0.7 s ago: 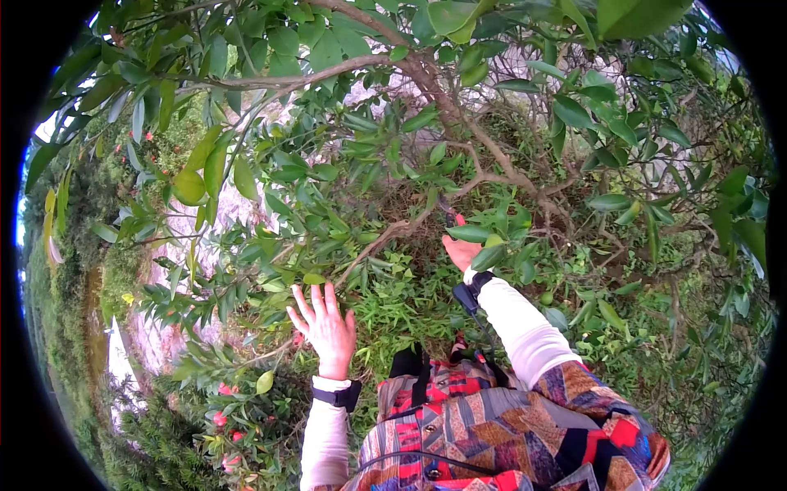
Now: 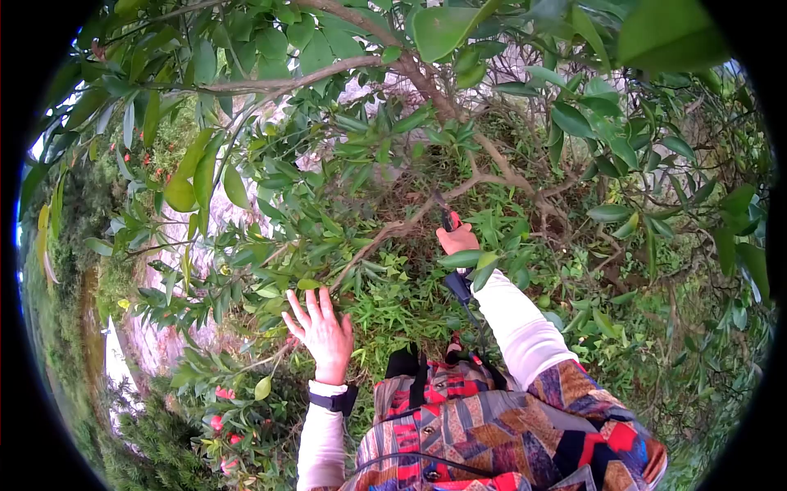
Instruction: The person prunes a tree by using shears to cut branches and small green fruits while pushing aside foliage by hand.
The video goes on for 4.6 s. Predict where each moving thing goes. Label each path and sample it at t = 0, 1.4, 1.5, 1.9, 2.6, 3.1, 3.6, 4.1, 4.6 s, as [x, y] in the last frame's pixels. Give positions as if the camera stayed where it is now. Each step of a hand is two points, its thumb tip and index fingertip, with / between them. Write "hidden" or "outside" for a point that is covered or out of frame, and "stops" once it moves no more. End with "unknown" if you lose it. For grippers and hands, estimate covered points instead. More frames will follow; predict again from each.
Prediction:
red and black pruning shears: [449, 216] [435, 228] [426, 225] [422, 219] [424, 209] [417, 239] [446, 206] [451, 231] [454, 192]
right hand: [437, 226]/[462, 227] [427, 234]/[433, 248] [420, 233]/[428, 248] [412, 217]/[420, 234] [414, 216]/[423, 227] [405, 240]/[421, 250] [438, 208]/[457, 222] [454, 241]/[462, 238] [450, 203]/[467, 208]

